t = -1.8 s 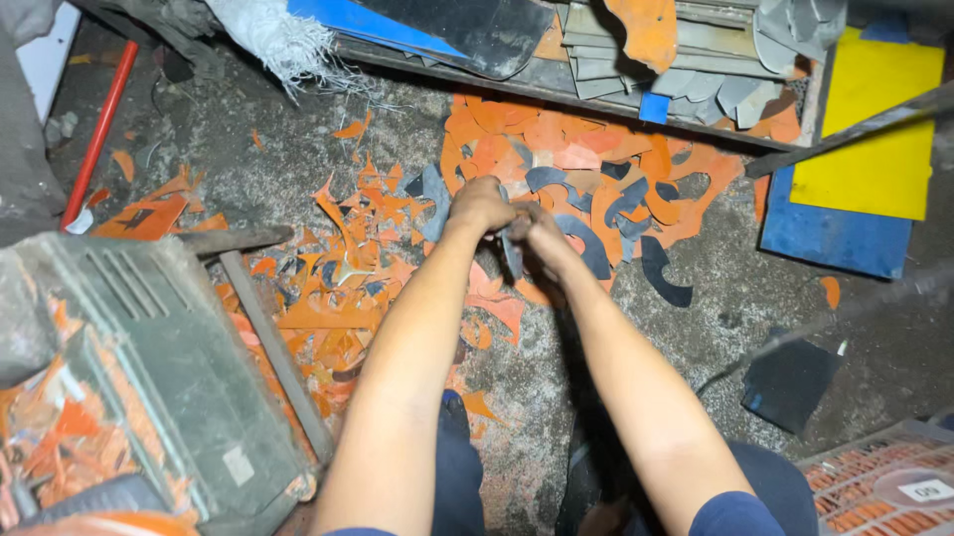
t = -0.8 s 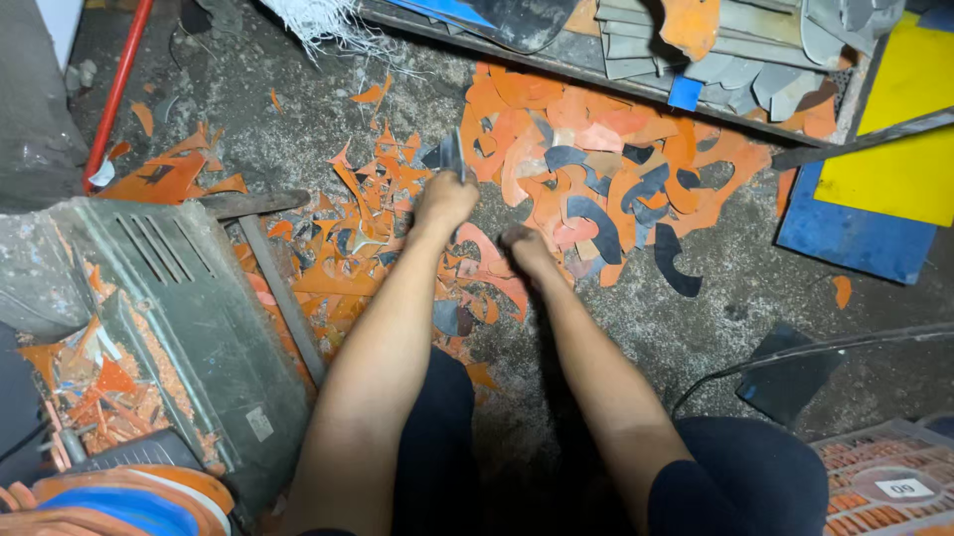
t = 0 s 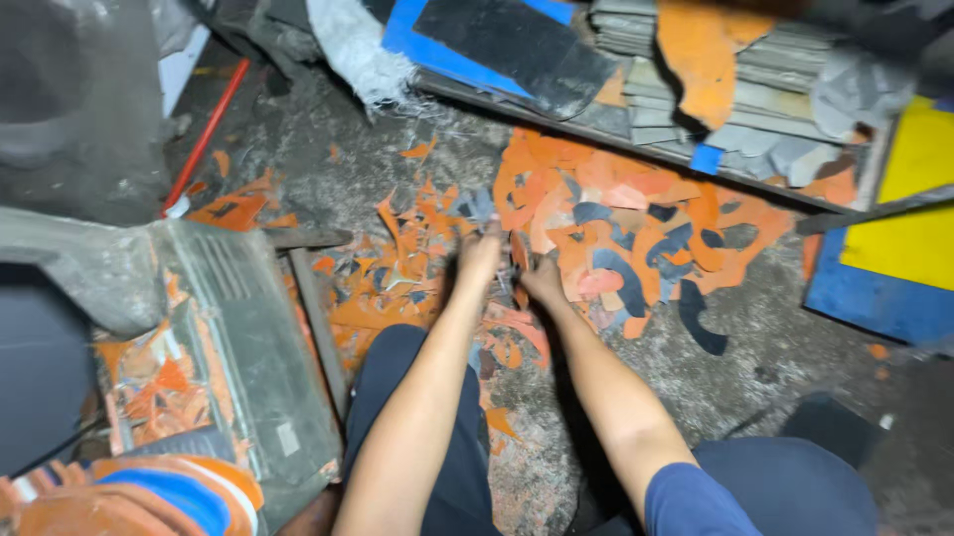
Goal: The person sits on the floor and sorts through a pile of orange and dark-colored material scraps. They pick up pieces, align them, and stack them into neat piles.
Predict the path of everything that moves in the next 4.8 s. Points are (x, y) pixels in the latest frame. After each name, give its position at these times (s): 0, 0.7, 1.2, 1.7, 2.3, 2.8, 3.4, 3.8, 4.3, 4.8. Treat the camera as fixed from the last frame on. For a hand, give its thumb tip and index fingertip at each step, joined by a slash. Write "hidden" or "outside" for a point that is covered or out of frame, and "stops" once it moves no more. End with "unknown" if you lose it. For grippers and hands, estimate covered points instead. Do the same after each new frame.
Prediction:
stack of curved orange and dark scraps: (492, 231) (508, 200) (452, 237) (532, 228) (509, 194) (498, 163) (490, 144) (485, 125) (508, 147) (538, 170)
slate blue arc scrap: (623, 277) (623, 277) (623, 277) (614, 265) (603, 249) (581, 274) (578, 254) (575, 236) (517, 142) hidden
orange arc scrap: (571, 310) (552, 310) (539, 310) (547, 267) hidden hidden hidden hidden hidden hidden
left hand: (495, 204)/(502, 231) (526, 202)/(540, 216) (471, 244)/(483, 250) (544, 230)/(560, 239) (535, 196)/(538, 214) (520, 159)/(522, 174) (499, 155)/(495, 163) (500, 127)/(479, 123) (514, 141)/(530, 147) (559, 161)/(562, 172)
right hand: (517, 269)/(518, 257) (575, 294)/(577, 298) (548, 348)/(575, 316) (566, 247)/(550, 236) (599, 277)/(622, 254) (598, 269)/(608, 259) (553, 232)/(562, 225) (479, 205)/(485, 200) (525, 187)/(529, 163) (582, 280)/(609, 261)

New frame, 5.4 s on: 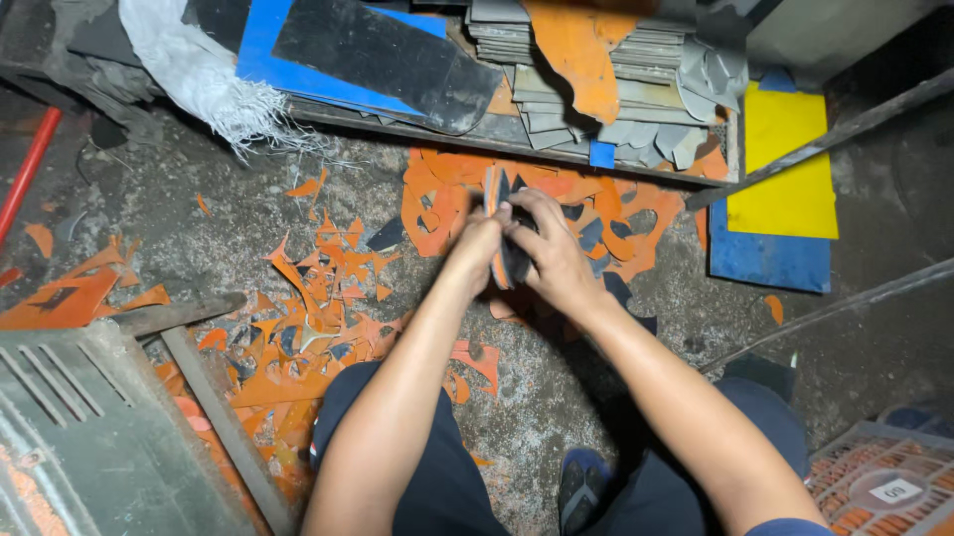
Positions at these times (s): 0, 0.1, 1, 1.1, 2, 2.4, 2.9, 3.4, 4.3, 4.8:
stack of curved orange and dark scraps: (495, 216) (505, 221) (451, 191) (456, 189) (486, 186) (487, 184) (536, 196) (487, 171) stops
bunch of bright orange curved scraps: hidden hidden hidden hidden hidden hidden hidden hidden (573, 252) (537, 191)
left hand: (508, 197)/(517, 200) (502, 192)/(524, 193) (450, 164)/(473, 182) (458, 168)/(476, 183) (486, 173)/(497, 191) (500, 172)/(489, 179) (532, 209)/(522, 185) (502, 166)/(499, 170) (501, 182)/(492, 181) (500, 176)/(484, 161)
right hand: (510, 242)/(499, 216) (507, 236)/(504, 204) (523, 269)/(546, 249) (522, 269)/(540, 260) (549, 219)/(571, 210) (555, 260)/(564, 236) (542, 206)/(544, 200) (547, 254)/(574, 256) (575, 228)/(576, 222) (545, 176)/(535, 163)

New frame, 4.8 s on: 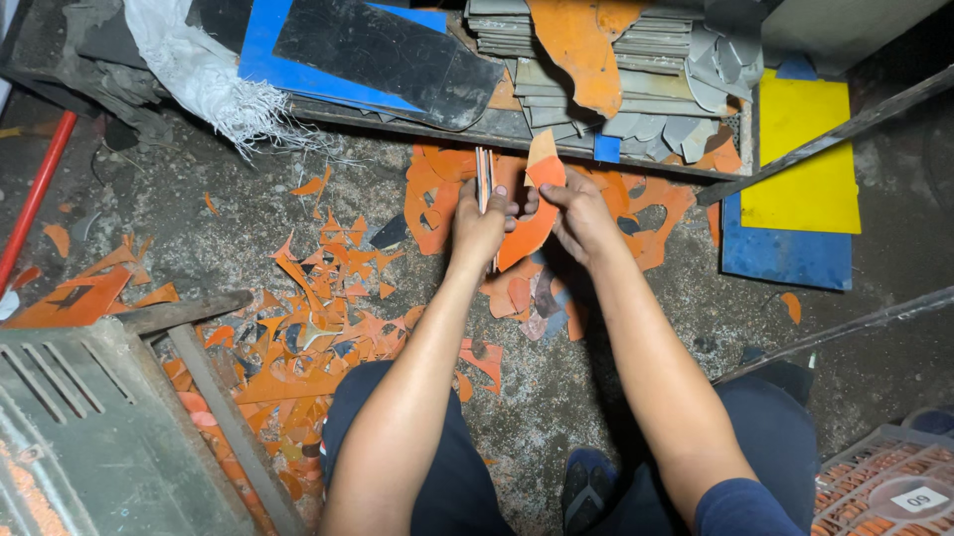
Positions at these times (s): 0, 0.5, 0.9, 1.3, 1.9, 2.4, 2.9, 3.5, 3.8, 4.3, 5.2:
stack of curved orange and dark scraps: (486, 186) (476, 203) (481, 232) (487, 238) (473, 189) (462, 204) (458, 194) (443, 203) (441, 151) (424, 151) (428, 158)
bunch of bright orange curved scraps: (537, 201) (505, 195) (504, 223) (501, 239) (500, 186) (462, 176) (473, 157) (497, 148) (486, 187) (556, 167) (497, 163)
left hand: (500, 186)/(486, 172) (478, 179)/(496, 183) (495, 213)/(504, 220) (499, 216)/(512, 206) (480, 182)/(491, 160) (483, 191)/(477, 159) (431, 157)/(465, 153) (451, 164)/(480, 173) (449, 165)/(453, 151) (434, 154)/(442, 147) (441, 148)/(442, 145)
right hand: (544, 186)/(535, 173) (511, 187)/(506, 181) (511, 237)/(504, 227) (511, 238)/(503, 225) (513, 188)/(512, 177) (488, 193)/(476, 169) (498, 203)/(493, 182) (539, 175)/(545, 127) (505, 202)/(506, 182) (570, 155)/(555, 126) (501, 180)/(506, 180)

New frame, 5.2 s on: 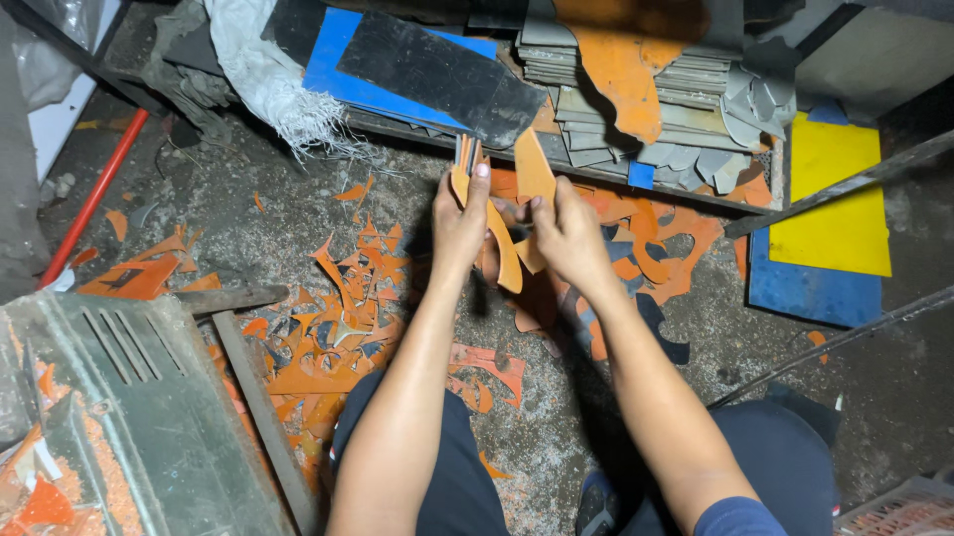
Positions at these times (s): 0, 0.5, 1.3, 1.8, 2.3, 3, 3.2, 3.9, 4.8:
stack of curved orange and dark scraps: (470, 171) (458, 162) (489, 180) (524, 187) (534, 211) (518, 204) (478, 214) (468, 213) (462, 203)
bunch of bright orange curved scraps: (534, 179) (509, 219) hidden hidden hidden hidden hidden hidden hidden
blue-gray wavy scrap: hidden hidden (600, 247) (600, 247) (600, 247) (600, 247) (600, 247) (593, 234) (495, 181)
left hand: (483, 163)/(482, 160) (490, 168)/(459, 139) (502, 187)/(503, 186) (539, 217)/(518, 172) (546, 248)/(492, 192) (533, 213)/(502, 177) (485, 188)/(477, 190) (477, 186)/(466, 196) (474, 177)/(478, 175)
right hand: (536, 195)/(540, 195) (502, 222)/(488, 209) (503, 227)/(498, 199) (561, 181)/(546, 172) (524, 199)/(525, 185) (553, 177)/(533, 172) (542, 262)/(551, 266) (561, 257)/(589, 252) (635, 270)/(650, 271)

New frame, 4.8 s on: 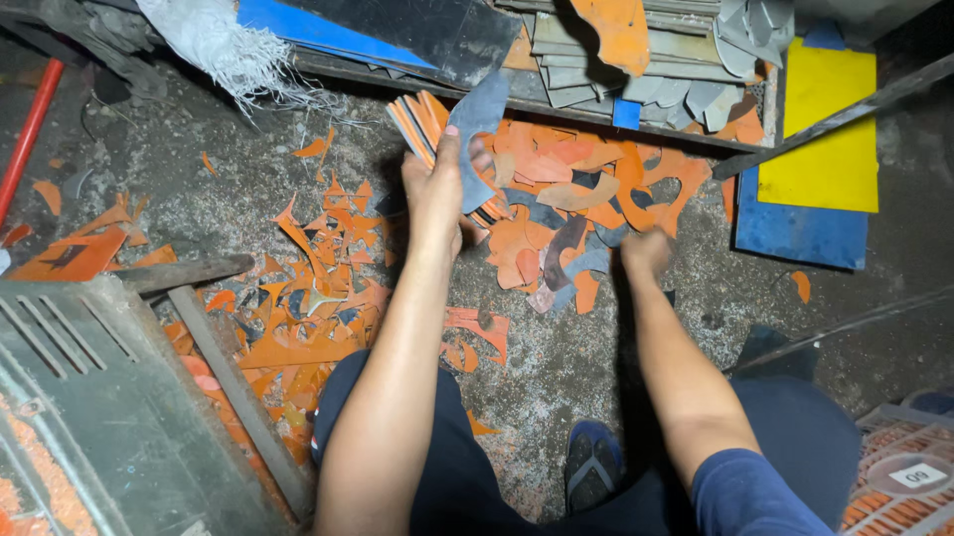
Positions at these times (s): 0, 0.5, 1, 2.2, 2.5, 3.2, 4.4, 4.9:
stack of curved orange and dark scraps: (440, 161) (455, 159) (505, 157) (438, 160) (451, 174) (477, 176) (393, 189) (446, 227)
black C-shaped scrap: (668, 298) (639, 263) (609, 139) hidden hidden hidden hidden hidden
blue-gray wavy scrap: (477, 134) (502, 131) (537, 134) hidden hidden hidden hidden hidden
maroon curved scrap: (559, 250) (559, 250) hidden (569, 238) (567, 244) (495, 157) hidden hidden
charcoal arc scrap: (532, 207) (532, 207) (532, 207) (532, 207) (532, 207) hidden (538, 205) (481, 223)
left hand: (452, 130)/(456, 128) (482, 140)/(473, 137) (527, 158)/(501, 126) (449, 145)/(444, 135) (468, 159)/(469, 149) (510, 169)/(491, 158) (420, 185)/(393, 187) (460, 224)/(456, 210)
right hand: (624, 226)/(640, 227) (602, 292)/(653, 268) (550, 164)/(535, 165) (545, 263)/(574, 253) (559, 248)/(578, 242) (512, 195)/(510, 176) (558, 211)/(561, 205) (486, 212)/(482, 204)

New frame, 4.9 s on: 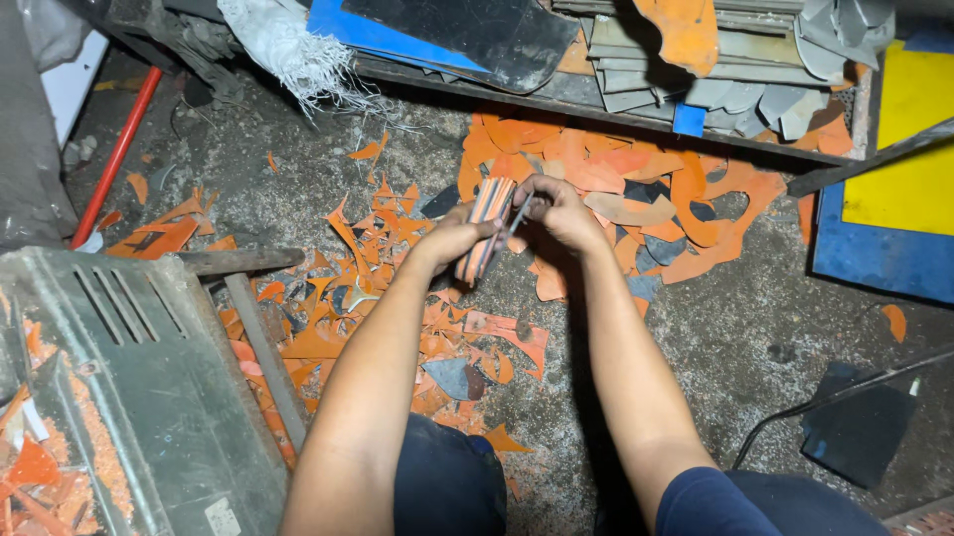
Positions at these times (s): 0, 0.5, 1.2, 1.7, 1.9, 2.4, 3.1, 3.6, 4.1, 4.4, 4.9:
stack of curved orange and dark scraps: (484, 226) (498, 220) (503, 203) (508, 204) (513, 201) (497, 205) (496, 209) (479, 215) (475, 207) (478, 218) (483, 235)
tan curved scrap: (630, 210) (630, 210) (630, 210) (616, 214) (597, 205) (515, 200) hidden hidden hidden hidden hidden
left hand: (498, 223)/(496, 211) (516, 217)/(506, 193) (525, 210)/(521, 203) (536, 210)/(511, 190) (532, 212)/(508, 183) (512, 209)/(491, 183) (492, 188)/(482, 195) (485, 191)/(465, 205) (484, 184)/(475, 194) (489, 187)/(487, 197) (493, 184)/(486, 189)
right hand: (525, 212)/(520, 203) (534, 200)/(526, 187) (608, 232)/(611, 225) (615, 234)/(630, 212) (587, 199)/(597, 205) (521, 206)/(521, 194) (507, 234)/(517, 212) (480, 257)/(500, 217) (474, 256)/(499, 218) (470, 280)/(466, 241) (476, 288)/(468, 265)

